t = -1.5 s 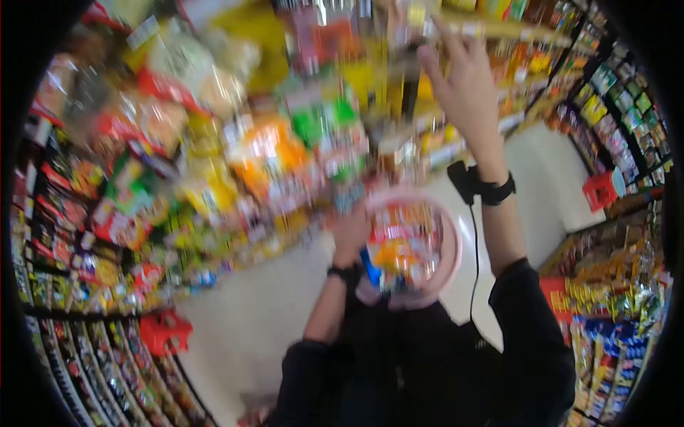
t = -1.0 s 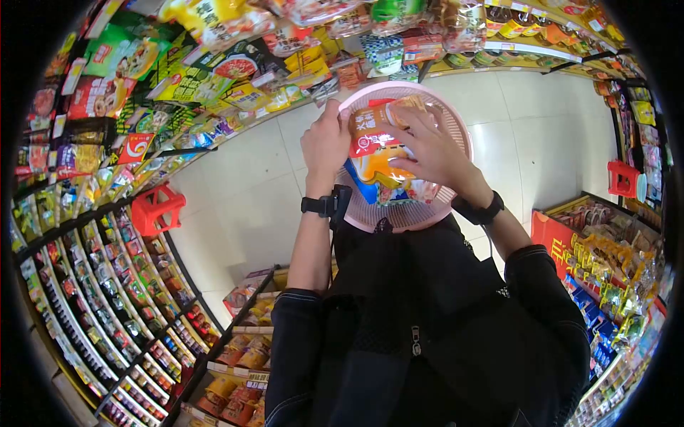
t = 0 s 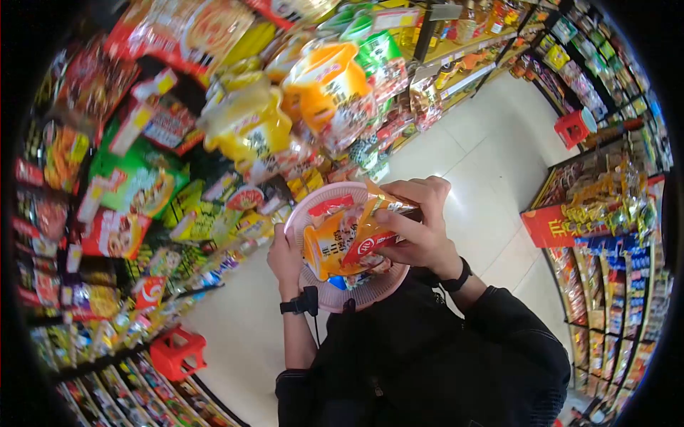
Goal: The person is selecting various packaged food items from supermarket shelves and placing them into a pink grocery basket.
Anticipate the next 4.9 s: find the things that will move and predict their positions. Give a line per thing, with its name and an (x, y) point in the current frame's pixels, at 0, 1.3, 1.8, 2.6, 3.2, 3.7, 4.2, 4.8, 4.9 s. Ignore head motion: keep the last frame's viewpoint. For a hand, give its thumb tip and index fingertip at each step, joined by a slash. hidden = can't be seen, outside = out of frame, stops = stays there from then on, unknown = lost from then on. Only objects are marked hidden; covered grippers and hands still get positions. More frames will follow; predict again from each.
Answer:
pink plastic basket: (347, 247) (316, 235) (306, 251) (304, 252) (277, 313) (248, 321) (282, 311) (297, 283) (292, 281)
red and orange hot pot dipping sauce pouch: (382, 226) outside (189, 4) (172, 11) (176, 27) (179, 40) stops
orange soup mix pouch: (340, 242) (315, 234) (306, 246) (305, 249) (280, 307) (240, 329) (316, 233) (340, 96) (338, 97)
yellow chicken soup mix pouch: hidden hidden hidden hidden hidden hidden (287, 309) (303, 281) (300, 279)
small red seasoning packet: (331, 206) (282, 214) (274, 230) (271, 231) (243, 295) (220, 302) (265, 280) (278, 254) (274, 253)
blue and white spouted pouch: (340, 281) (332, 266) (324, 279) (319, 281) (289, 343) (262, 346) (269, 330) (286, 307) (286, 306)
left hand: (290, 226)/(285, 226) (260, 249)/(260, 252) (251, 265)/(252, 267) (249, 267)/(249, 268) (232, 322)/(233, 324) (210, 334)/(211, 335) (230, 304)/(231, 303) (241, 281)/(242, 282) (239, 282)/(239, 282)
right hand: (375, 238)/(373, 208) (246, 32)/outside (208, 32)/outside (166, 57)/(154, 8) (289, 328)/(249, 320) (245, 343)/(216, 335) (286, 261)/(288, 215) (319, 106)/(338, 63) (321, 103)/(339, 63)

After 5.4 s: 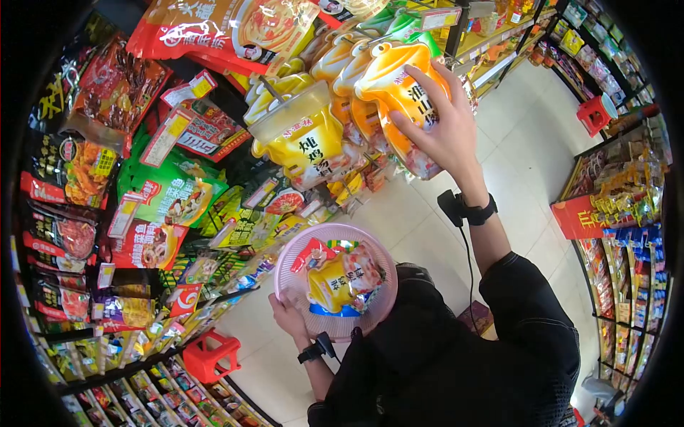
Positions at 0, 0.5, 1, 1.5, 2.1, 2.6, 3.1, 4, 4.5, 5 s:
pink plastic basket: (336, 282) (333, 279) (332, 278) (328, 286) (329, 302) (328, 296) (329, 290) (323, 292) (318, 298) (318, 301)
orange soup mix pouch: (408, 107) (394, 104) (388, 103) (393, 106) stops
yellow chicken soup mix pouch: (344, 279) (342, 275) (340, 276) (323, 293) (327, 262) (314, 157) (303, 157) (307, 158) (309, 190) (309, 190)
small red seasoning packet: (313, 257) (311, 253) (309, 251) (312, 268) (315, 288) (314, 281) (314, 275) (309, 278) (300, 286) (307, 293)
blue and white spouted pouch: (331, 307) (329, 305) (327, 305) (318, 312) (317, 322) (317, 316) (319, 310) (314, 313) (302, 316) (300, 320)
dark blue seasoning packet with checkered border: hidden hidden hidden hidden (352, 309) (351, 299) (353, 293) (347, 296) (336, 306) (337, 313)
left hand: (282, 292)/(282, 291) (277, 287)/(279, 286) (276, 285)/(277, 284) (273, 289)/(272, 290) (273, 307)/(275, 306) (269, 303)/(270, 302) (271, 299)/(268, 295) (265, 300)/(266, 297) stops
right hand: (395, 110)/(409, 68) (380, 109)/(391, 68) (375, 109)/(385, 65) (344, 277)/(323, 259) (344, 293)/(321, 254) (317, 181)/(311, 134) (309, 177)/(300, 130) (308, 182)/(298, 133) (314, 273)/(297, 255) (306, 287)/(308, 261)

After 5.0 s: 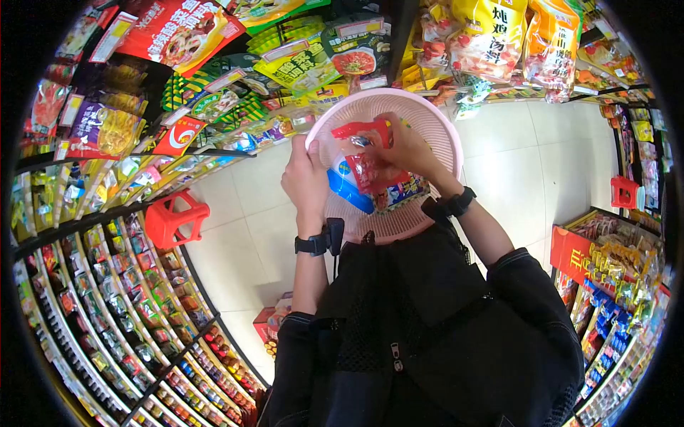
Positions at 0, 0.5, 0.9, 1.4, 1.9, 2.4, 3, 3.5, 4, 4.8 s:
pink plastic basket: (384, 167) (331, 207) (268, 264) (195, 259) (145, 252) (118, 243) (117, 248) (121, 248) (119, 250) (109, 246)
small red seasoning packet: (369, 154) (347, 223) (228, 215) (143, 226) (99, 142) (95, 140) (87, 154) stops
blue and white spouted pouch: (347, 181) (294, 236) (253, 288) (184, 266) (136, 256) (110, 248) (108, 255) (97, 257) (94, 252) (82, 248)
dark blue seasoning packet with checkered border: (400, 190) (327, 238) (283, 266) (202, 251) (148, 243) (121, 241) (120, 255) (124, 256) (122, 258) (111, 252)
left hand: (314, 140)/(310, 141) (265, 204)/(262, 201) (229, 280)/(229, 279) (176, 283)/(179, 282) (135, 279)/(138, 277) (110, 260)/(111, 259) (107, 244)/(107, 243) (108, 240)/(109, 238) (109, 240)/(106, 236) (104, 237)/(99, 232)
right hand: (371, 146)/(382, 121) (335, 221)/(327, 207) (226, 194)/(214, 200) (131, 213)/(129, 213) (91, 135)/(94, 121) (91, 144)/(90, 129) (118, 237)/(110, 225) (107, 241)/(106, 234) (105, 235)/(101, 232) (83, 236)/(78, 234)

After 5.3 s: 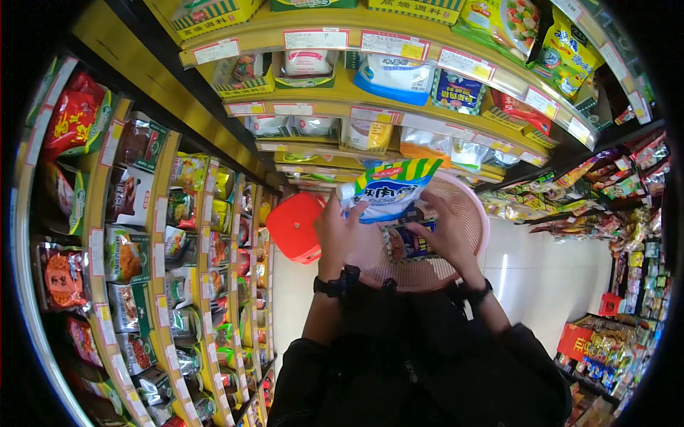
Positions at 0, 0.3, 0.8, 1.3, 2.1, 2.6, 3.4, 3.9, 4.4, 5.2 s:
pink plastic basket: (415, 230) (397, 219) (381, 221) (373, 219) (385, 218) (382, 216) (387, 216) (388, 210) (383, 209) (375, 209)
blue and white spouted pouch: (387, 192) (361, 184) (390, 77) (393, 78) (393, 75) (399, 82) stops
dark blue seasoning packet with checkered border: (413, 241) (401, 239) (389, 231) (382, 229) (393, 230) (388, 229) (379, 245) (470, 170) (486, 112) (459, 97)
left hand: (366, 199)/(346, 187) (346, 196)/(329, 184) (314, 206)/(306, 196) (311, 208)/(299, 199) (325, 204)/(311, 193) (320, 201)/(310, 192) (326, 195)/(319, 185) (324, 192)/(317, 184) (318, 195)/(310, 186) (308, 200)/(302, 192)
right hand: (414, 220)/(425, 198) (384, 213)/(391, 199) (412, 82)/(411, 84) (406, 85)/(416, 78) (394, 97)/(421, 92) (456, 116)/(459, 111) (403, 249)/(402, 230) (498, 164)/(492, 147) (501, 118)/(502, 108) (473, 149)/(489, 130)

